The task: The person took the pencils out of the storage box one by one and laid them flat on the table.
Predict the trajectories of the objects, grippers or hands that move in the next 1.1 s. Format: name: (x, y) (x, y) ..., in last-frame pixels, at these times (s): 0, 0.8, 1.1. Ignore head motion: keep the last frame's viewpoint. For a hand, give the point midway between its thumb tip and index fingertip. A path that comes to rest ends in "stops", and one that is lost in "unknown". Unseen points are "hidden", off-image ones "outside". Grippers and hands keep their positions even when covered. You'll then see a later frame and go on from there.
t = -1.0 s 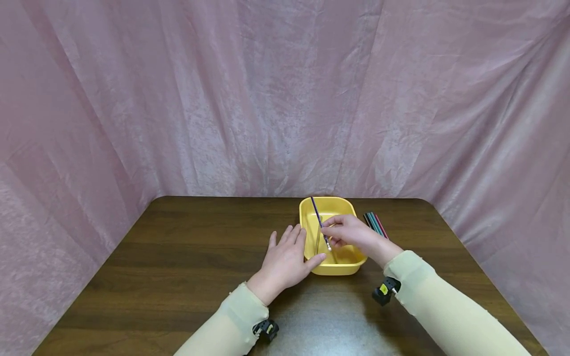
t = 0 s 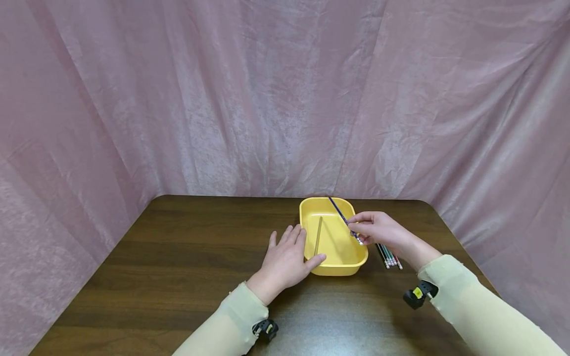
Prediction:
dark blue pencil: (346, 221) (372, 218) hidden
right hand: (344, 226) (370, 221) unknown

